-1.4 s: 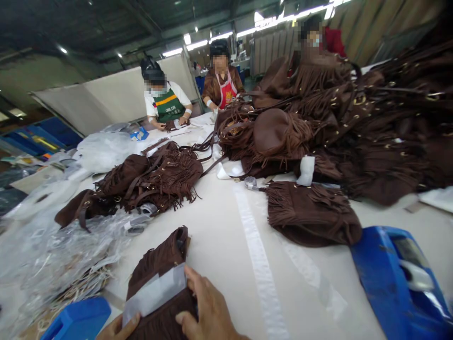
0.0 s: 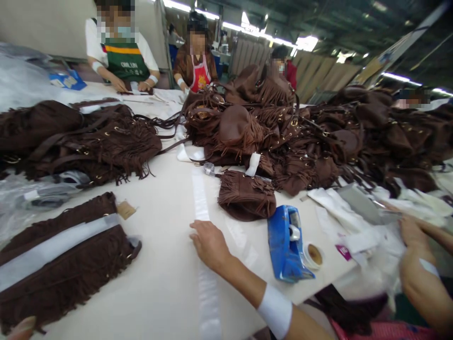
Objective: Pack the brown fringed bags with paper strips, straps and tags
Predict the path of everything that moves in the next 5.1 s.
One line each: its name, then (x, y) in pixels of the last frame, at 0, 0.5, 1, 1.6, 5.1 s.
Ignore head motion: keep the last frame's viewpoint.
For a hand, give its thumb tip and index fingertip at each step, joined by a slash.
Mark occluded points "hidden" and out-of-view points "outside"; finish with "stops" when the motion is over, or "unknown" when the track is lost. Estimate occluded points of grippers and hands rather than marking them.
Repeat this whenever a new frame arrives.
right hand: (188, 238)/(186, 227) (193, 260)/(196, 240) (190, 278)/(192, 253) (226, 304)/(230, 278) (174, 194)/(172, 185)

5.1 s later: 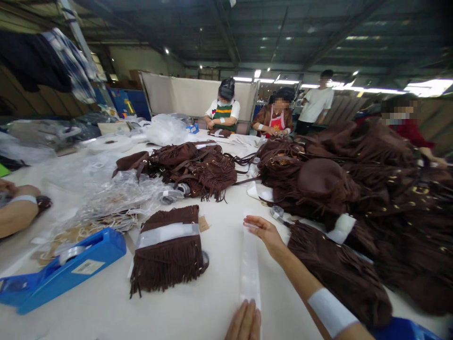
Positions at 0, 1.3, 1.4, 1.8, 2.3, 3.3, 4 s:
brown fringed bag with coiled straps: (336, 269) (336, 269) (333, 269) (315, 258) (268, 254) (246, 269) (246, 279)
right hand: (250, 228)/(247, 218) (315, 273)/(316, 244) (323, 281)/(317, 248) (347, 266)/(330, 260) (298, 270)/(280, 255) (266, 285)/(253, 274) (272, 314)/(259, 276)

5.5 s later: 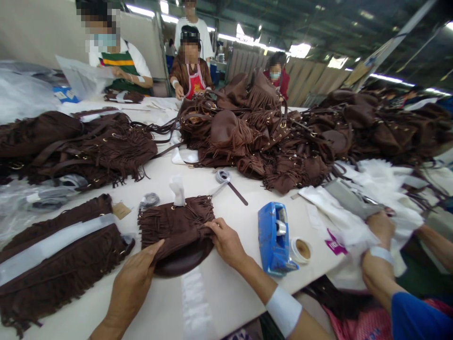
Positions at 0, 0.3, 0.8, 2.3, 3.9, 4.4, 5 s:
brown fringed bag with coiled straps: (177, 235) (178, 237) (179, 238) (177, 234) (186, 211) (181, 217) (174, 234)
left hand: (156, 259)/(161, 241) (143, 269)/(166, 249) (140, 279)/(165, 258) unknown
right hand: (215, 235)/(204, 223) (220, 235)/(210, 231) (217, 238)/(203, 232) (145, 230)/(148, 219) (212, 199)/(206, 193) (198, 191)/(202, 192) (205, 218)/(201, 211)

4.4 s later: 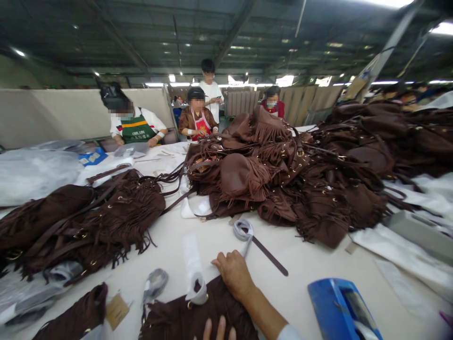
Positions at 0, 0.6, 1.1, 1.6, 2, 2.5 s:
brown fringed bag with coiled straps: (195, 319) outside outside outside outside outside
right hand: (215, 263)/(219, 263) (232, 334)/(223, 318) outside outside outside (201, 323)/(204, 279)

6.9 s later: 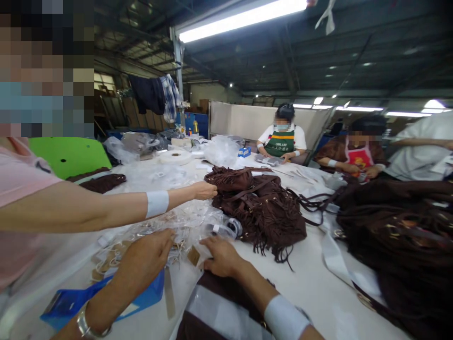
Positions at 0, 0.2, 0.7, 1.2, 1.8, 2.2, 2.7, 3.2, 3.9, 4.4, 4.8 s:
brown hang tag with white string: (196, 255) (191, 250) (272, 337) outside outside outside outside (334, 337) outside outside hidden
left hand: (172, 237)/(173, 240) (179, 235)/(181, 240) (207, 248)/(209, 245) outside outside outside outside (314, 302)/(309, 307) outside/(276, 315) outside/(283, 328) outside
right hand: (201, 268)/(201, 244) (186, 255)/(187, 244) (251, 299)/(253, 300) outside outside/(334, 328) outside outside (347, 335)/(344, 336) outside outside outside

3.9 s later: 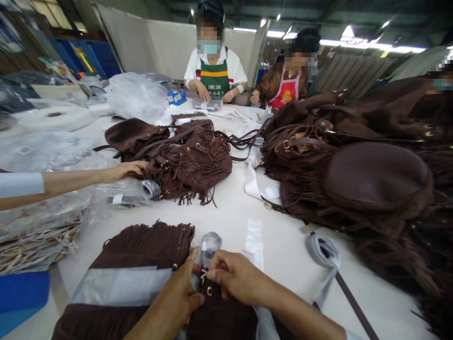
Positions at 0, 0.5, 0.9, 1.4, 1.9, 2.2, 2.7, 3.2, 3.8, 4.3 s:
brown fringed bag with coiled straps: (226, 316) (234, 311) (229, 319) (223, 320) (219, 323) (221, 324) (225, 321) stops
brown hang tag with white string: (248, 259) (244, 269) hidden hidden hidden hidden hidden hidden hidden hidden
left hand: (197, 295)/(194, 249) (203, 262)/(201, 255) (205, 266)/(204, 267) (202, 260)/(200, 267) (201, 259)/(200, 267) (200, 260)/(199, 267) (198, 260)/(197, 267) (196, 261)/(196, 266) (198, 260)/(198, 267) (197, 264)/(197, 268)
right hand: (213, 278)/(213, 279) outside (218, 284)/(214, 285) (212, 281)/(208, 282) (208, 286)/(201, 286) (211, 282)/(203, 283) (211, 279)/(202, 283) (206, 277)/(199, 283) (212, 277)/(204, 284) (213, 280)/(200, 281)

